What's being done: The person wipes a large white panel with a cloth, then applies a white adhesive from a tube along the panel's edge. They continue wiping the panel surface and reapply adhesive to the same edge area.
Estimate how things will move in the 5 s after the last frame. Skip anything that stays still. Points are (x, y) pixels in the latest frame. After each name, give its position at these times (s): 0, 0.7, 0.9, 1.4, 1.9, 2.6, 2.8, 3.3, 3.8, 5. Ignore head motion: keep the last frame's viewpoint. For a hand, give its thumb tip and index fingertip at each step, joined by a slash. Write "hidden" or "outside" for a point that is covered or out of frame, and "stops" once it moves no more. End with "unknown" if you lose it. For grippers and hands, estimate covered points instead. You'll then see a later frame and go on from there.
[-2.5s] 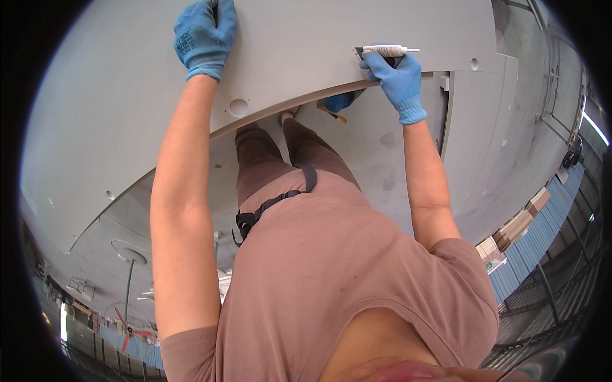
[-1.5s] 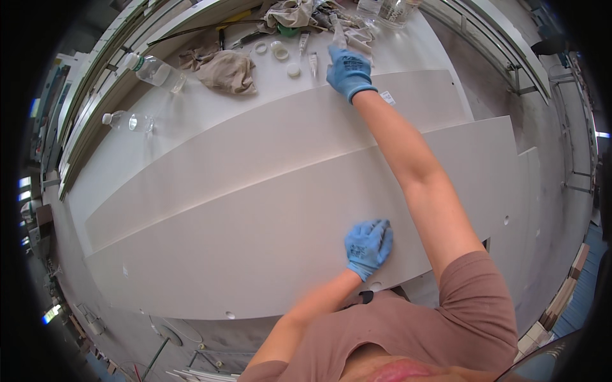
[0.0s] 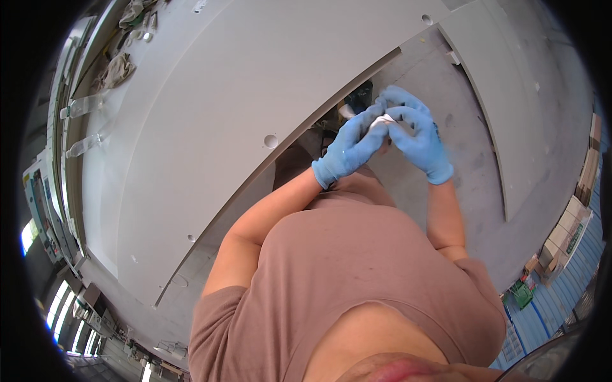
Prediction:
small white cloth: (382, 122) (343, 116) (316, 108) (287, 73) (303, 63) (297, 71) hidden hidden hidden hidden
left hand: (386, 126)/(392, 114) (339, 112)/(346, 121) (316, 103)/(328, 113) (292, 75)/(289, 77) (300, 67)/(298, 67) (295, 80)/(291, 80) (290, 98)/(291, 96) (291, 92)/(298, 89) (293, 87)/(301, 83) (298, 91)/(307, 88)
right hand: (390, 119)/(384, 110) (334, 90)/(335, 90) (316, 104)/(314, 93) (322, 110)/(324, 103) (333, 125)/(334, 120) (338, 132)/(339, 128) (339, 135)/(339, 131) (342, 136)/(341, 133) (340, 138)/(339, 133) (337, 142)/(336, 138)

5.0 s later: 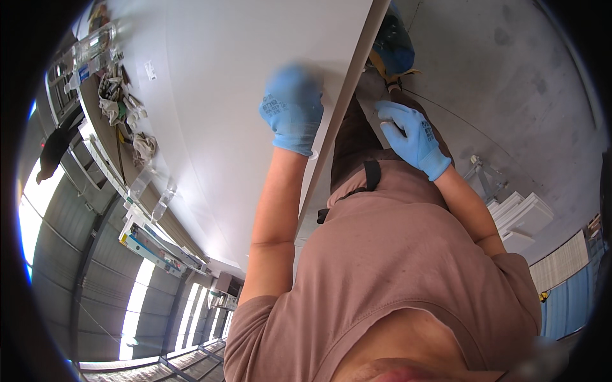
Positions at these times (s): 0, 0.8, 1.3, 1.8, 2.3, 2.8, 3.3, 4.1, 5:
small white cloth: hidden hidden (335, 78) (408, 110) (390, 80) (355, 51) (353, 47) (331, 57) (322, 51)
left hand: (305, 88)/(314, 78) (322, 90)/(322, 89) (340, 78)/(340, 85) (396, 95)/(396, 77) (374, 139)/(352, 106) (240, 126)/(227, 115) (238, 118)/(223, 108) (242, 112)/(224, 105) (242, 111)/(224, 105)
right hand: (384, 123)/(382, 115) (389, 120)/(387, 113) (399, 120)/(396, 112) (424, 102)/(408, 84) (395, 57)/(388, 46) (364, 58)/(353, 48) (357, 56)/(356, 50) (341, 65)/(335, 61) (343, 55)/(324, 53)

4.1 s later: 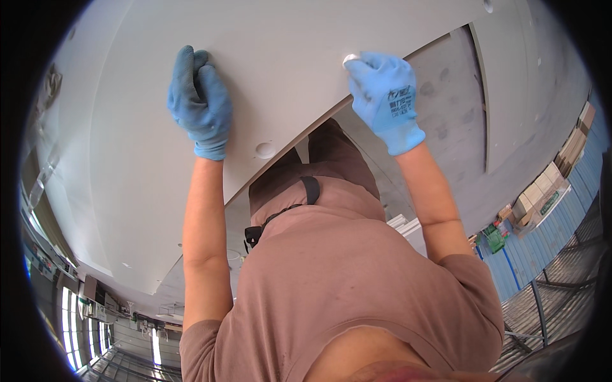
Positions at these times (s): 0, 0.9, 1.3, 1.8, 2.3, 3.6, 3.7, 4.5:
small white cloth: (350, 60) (346, 50) (342, 47) (346, 45) (344, 43) (357, 47) (359, 44) (347, 27)
right hand: (354, 72)/(352, 66) (363, 65)/(348, 53) (352, 68)/(353, 62) (355, 66)/(353, 56) (351, 63)/(354, 63) (366, 64)/(358, 52) (368, 58)/(361, 47) (364, 44)/(350, 31)

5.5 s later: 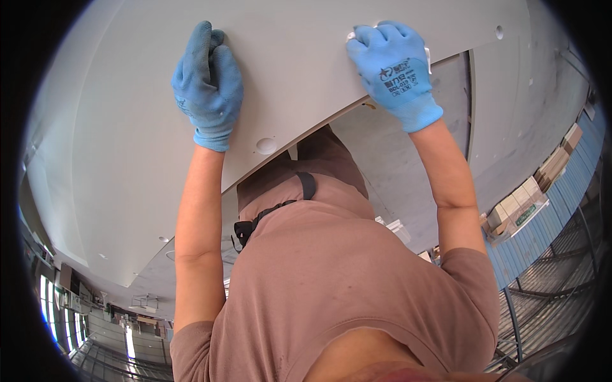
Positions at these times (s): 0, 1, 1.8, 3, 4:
small white cloth: (352, 37) (350, 36) (354, 42) (354, 50) (371, 51)
right hand: (366, 55)/(358, 44) (367, 53)/(357, 42) (373, 59)/(362, 43) (374, 67)/(356, 54) (387, 69)/(374, 52)

